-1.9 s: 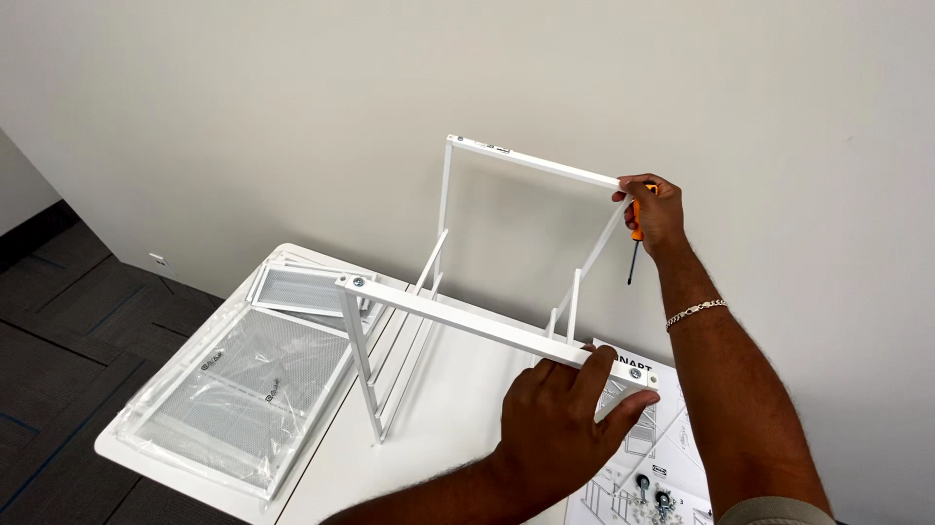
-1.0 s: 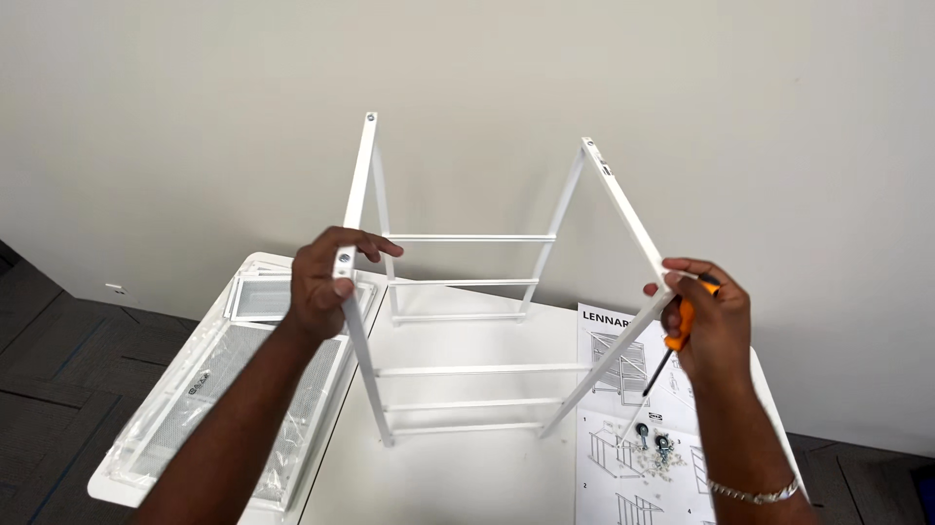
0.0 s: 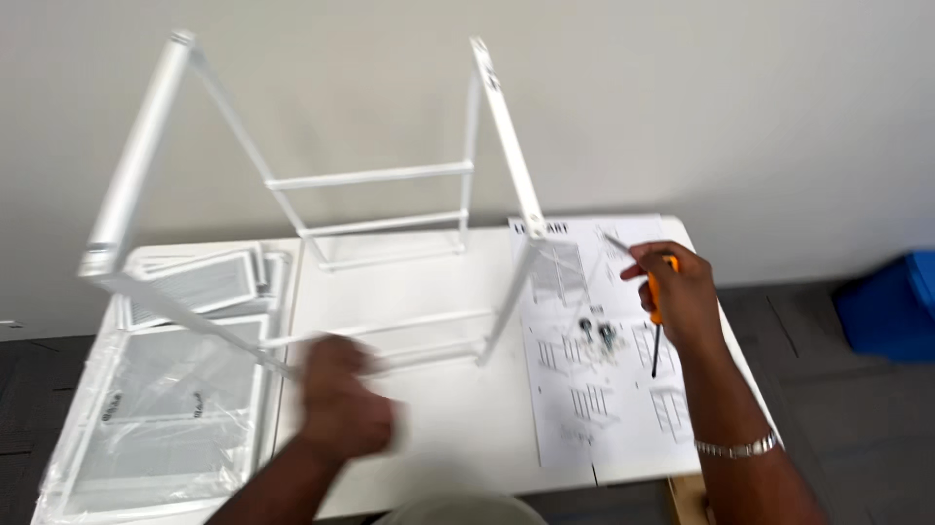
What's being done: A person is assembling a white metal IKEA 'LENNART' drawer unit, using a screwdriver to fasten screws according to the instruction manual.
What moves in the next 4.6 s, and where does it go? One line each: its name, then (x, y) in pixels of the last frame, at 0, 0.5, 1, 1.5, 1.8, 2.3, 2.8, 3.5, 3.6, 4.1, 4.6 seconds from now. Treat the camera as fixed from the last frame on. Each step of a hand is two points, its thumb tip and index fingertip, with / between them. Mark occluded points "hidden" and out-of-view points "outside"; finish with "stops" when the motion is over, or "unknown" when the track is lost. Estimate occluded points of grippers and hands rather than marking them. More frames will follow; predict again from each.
orange-handled screwdriver: (656, 314) (631, 382) (630, 390) (634, 389) (652, 355) (623, 234) (579, 184) (570, 225) (570, 228) (571, 223) (619, 111)
small metal screw: hidden hidden hidden hidden (633, 337) (531, 208) (528, 196) (525, 197) (527, 201) (530, 204) (533, 207)
left hand: (394, 400)/(361, 358) (571, 346)/(573, 341) (586, 349)/(585, 345) (601, 335)/(598, 331) (634, 342)/(634, 337) (530, 217)/(533, 198) (521, 198)/(533, 187) (518, 204)/(534, 192) (518, 207)/(535, 196) (527, 208)/(523, 216) (517, 209)/(534, 202)
right hand: (639, 250)/(631, 258) (625, 341)/(619, 347) (626, 351)/(620, 355) (632, 351)/(624, 351) (674, 321)/(651, 313) (650, 193)/(643, 175) (612, 115)/(594, 86) (526, 244)/(531, 196) (527, 244)/(531, 197) (541, 232)/(539, 187) (713, 20)/outside

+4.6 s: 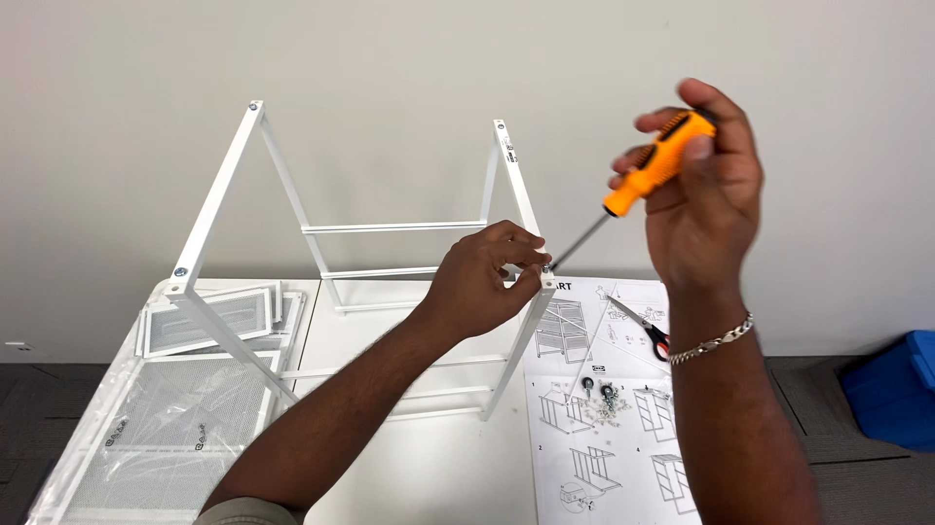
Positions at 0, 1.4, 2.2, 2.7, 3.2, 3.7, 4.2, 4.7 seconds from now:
orange-handled screwdriver: (624, 197) (571, 196) (573, 193) (581, 196) (577, 192) stops
left hand: (533, 271)/(548, 265) (546, 271)/(552, 264) (566, 253)/(572, 239) (583, 291)/(579, 225) stops
right hand: (695, 138)/(684, 93) (556, 149)/(569, 99) (590, 119)/(581, 93) (564, 116)/(623, 105) (597, 117)/(586, 67) (575, 150)/(574, 89) (586, 131)/(576, 98) (558, 130)/(593, 71)

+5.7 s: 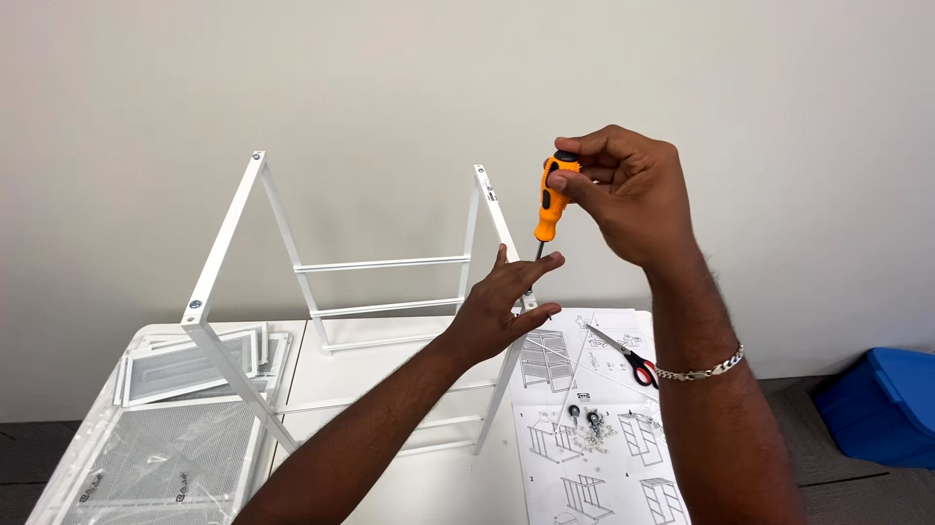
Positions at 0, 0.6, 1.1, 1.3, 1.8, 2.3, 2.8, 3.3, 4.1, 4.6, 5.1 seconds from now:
left hand: (559, 310)/(561, 257) (560, 310)/(562, 263) (558, 308)/(562, 265) (558, 307)/(560, 262) (559, 308)/(561, 261) (559, 309)/(563, 269) (561, 309)/(561, 270) stops
right hand: (554, 177)/(558, 151) (606, 166)/(556, 150) (571, 161)/(604, 156) (557, 175)/(583, 131) (567, 175)/(556, 149) (563, 174)/(585, 144) (540, 185)/(536, 167) (551, 181)/(525, 136) (524, 174)/(538, 142) (548, 188)/(559, 178) (548, 189)/(542, 180)

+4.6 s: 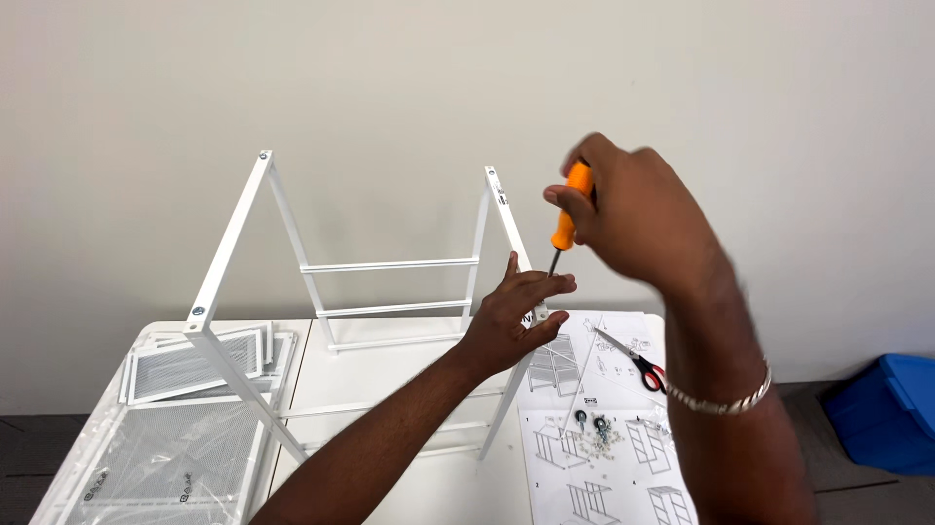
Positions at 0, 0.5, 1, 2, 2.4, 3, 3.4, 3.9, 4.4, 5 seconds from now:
orange-handled screwdriver: (564, 235) (565, 232) (564, 235) (563, 239) (568, 244) (563, 243) (570, 235) (565, 245) (555, 249) (550, 249)
left hand: (569, 314)/(573, 281) (568, 314)/(574, 283) (566, 315)/(575, 282) (572, 319)/(575, 290) (571, 318)/(577, 291) (571, 322)/(576, 293) (567, 319)/(575, 293) (568, 322)/(574, 297) stops
right hand: (561, 193)/(573, 182) (562, 194)/(556, 184) (557, 213)/(568, 212) (562, 241)/(568, 201) (561, 220)/(580, 221) (543, 216)/(565, 229) (553, 192)/(571, 189) (582, 137)/(595, 189) (592, 136)/(569, 189) (559, 157)/(565, 195)

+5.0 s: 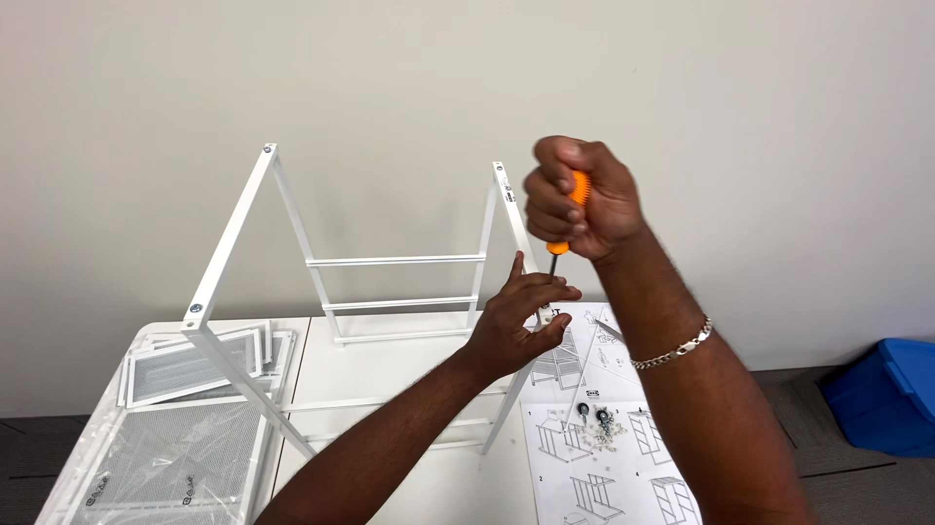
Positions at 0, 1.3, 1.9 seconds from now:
left hand: (570, 316)/(576, 293) (572, 319)/(538, 307) (570, 320)/(537, 304)
right hand: (568, 149)/(573, 187) (603, 144)/(604, 178) (624, 149)/(598, 183)

